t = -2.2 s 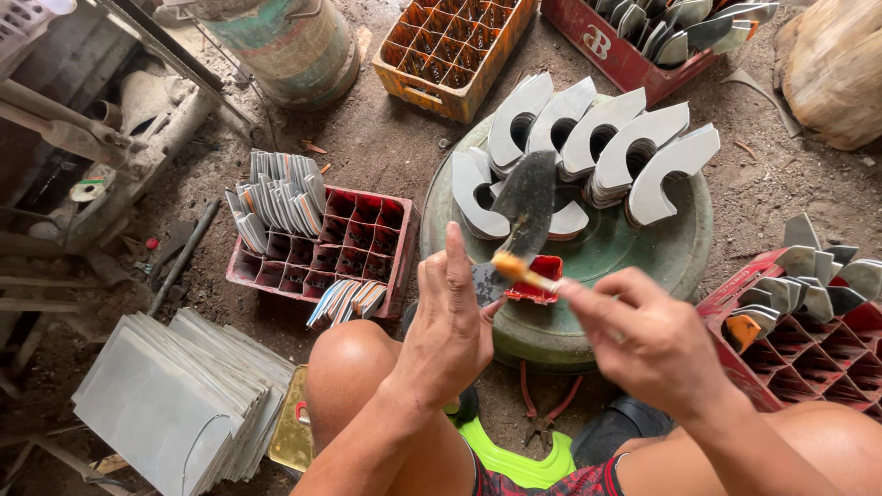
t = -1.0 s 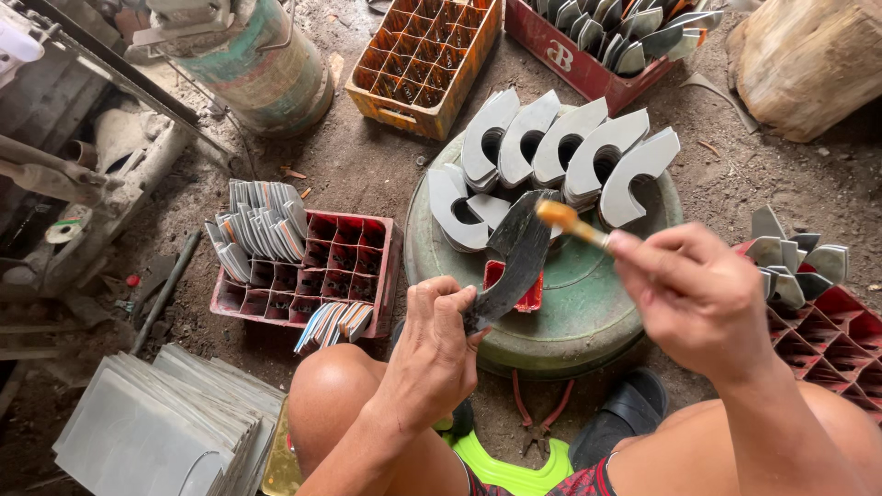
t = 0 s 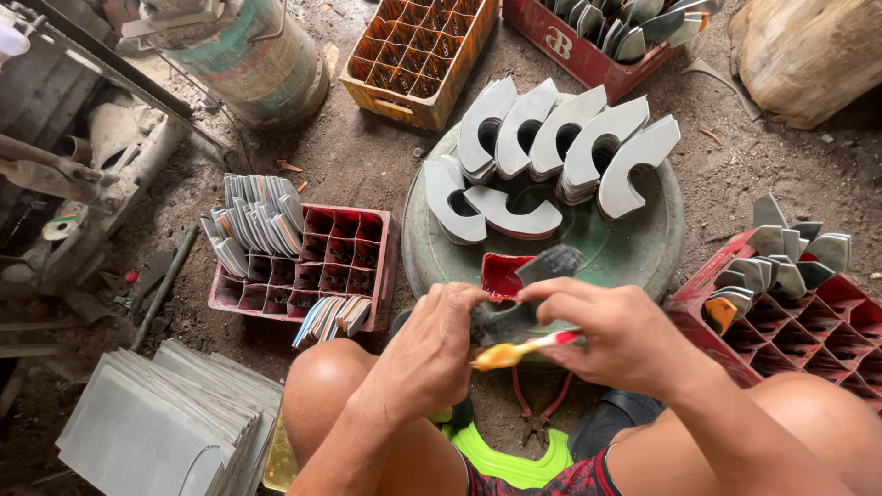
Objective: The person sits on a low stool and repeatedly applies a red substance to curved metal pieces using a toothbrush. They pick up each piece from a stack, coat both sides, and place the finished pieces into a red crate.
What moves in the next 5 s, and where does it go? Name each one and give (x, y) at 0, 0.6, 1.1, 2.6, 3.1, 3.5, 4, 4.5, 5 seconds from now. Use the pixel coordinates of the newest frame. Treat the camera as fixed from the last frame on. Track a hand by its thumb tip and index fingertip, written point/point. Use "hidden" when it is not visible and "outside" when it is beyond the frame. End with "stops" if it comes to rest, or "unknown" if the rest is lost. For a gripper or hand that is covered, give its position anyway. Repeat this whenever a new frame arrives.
red and white toothbrush with orange-stained head: (540, 343) (598, 271) (553, 265) (553, 256) (575, 252) (565, 272) (551, 266) (603, 236) (569, 309)
dark curved metal piece: (521, 300) (510, 267) (416, 239) (496, 326) (500, 323) (503, 324) (490, 317) (492, 287) (508, 291)
left hand: (476, 341)/(481, 291) (552, 354)/(539, 282) (458, 298)/(439, 250) (482, 349)/(517, 319) (486, 359)/(520, 327) (491, 362)/(521, 328) (488, 358)/(509, 317) (502, 353)/(508, 309) (479, 325)/(480, 286)
right hand: (550, 345)/(551, 317) (535, 319)/(561, 311) (553, 274)/(562, 259) (565, 282)/(557, 261) (577, 274)/(574, 250) (572, 285)/(570, 261) (559, 290)/(559, 266) (599, 260)/(603, 234) (591, 320)/(579, 294)

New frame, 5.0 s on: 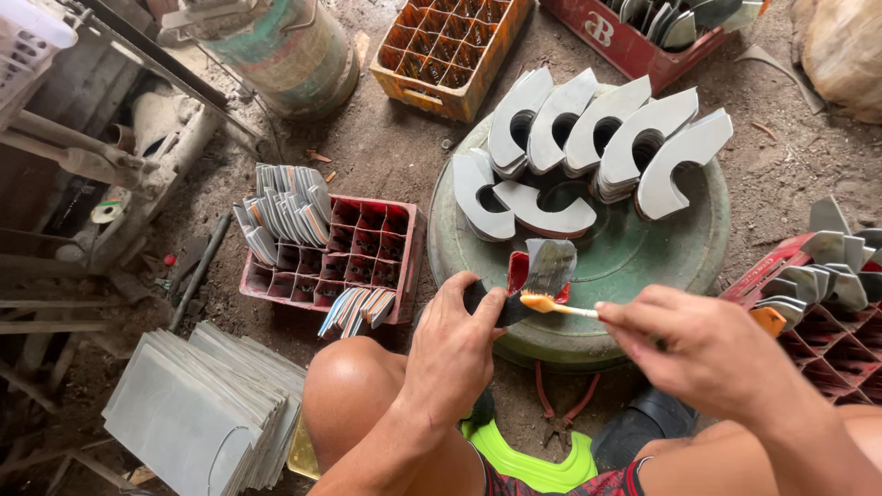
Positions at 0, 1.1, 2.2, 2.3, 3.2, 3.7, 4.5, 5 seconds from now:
red and white toothbrush with orange-stained head: (593, 313) (613, 281) (592, 281) (613, 249) (825, 258) outside outside outside
dark curved metal piece: (529, 292) (521, 313) (508, 302) (513, 297) (743, 315) outside outside outside
left hand: (498, 327)/(499, 287) (474, 336)/(503, 296) (484, 327)/(488, 289) (483, 328)/(488, 290) (532, 322)/(557, 278) (765, 308)/(774, 270) (812, 314)/(811, 264) (790, 309)/(786, 275)
right hand: (616, 325)/(604, 297) (636, 289)/(629, 267) (615, 295)/(605, 270) (625, 281)/(618, 256) (836, 286)/(850, 256) outside outside outside

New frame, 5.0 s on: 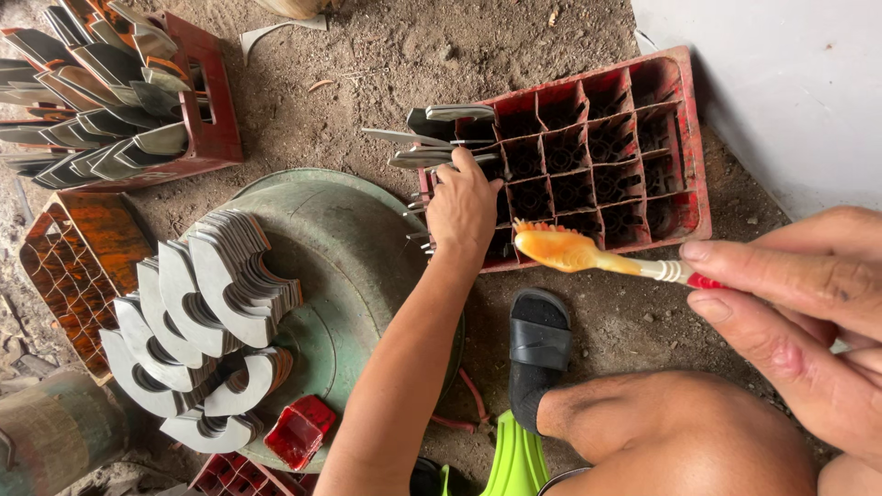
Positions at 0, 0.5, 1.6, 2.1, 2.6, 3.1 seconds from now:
red and white toothbrush with orange-stained head: (682, 273) (657, 284) (627, 286) (627, 286) (620, 297) (628, 291)
dark curved metal piece: (478, 161) (471, 172) (485, 159) (489, 156) (475, 162) (471, 199)
left hand: (500, 182)/(460, 173) (505, 211)/(471, 185) (459, 180)/(462, 167) (457, 172)/(458, 164) (463, 182)/(465, 179) (475, 276)/(464, 246)
right hand: (704, 298)/(707, 249) (690, 306)/(681, 257) (658, 300)/(635, 255) (663, 301)/(640, 258) (654, 310)/(633, 266) (648, 305)/(636, 259)

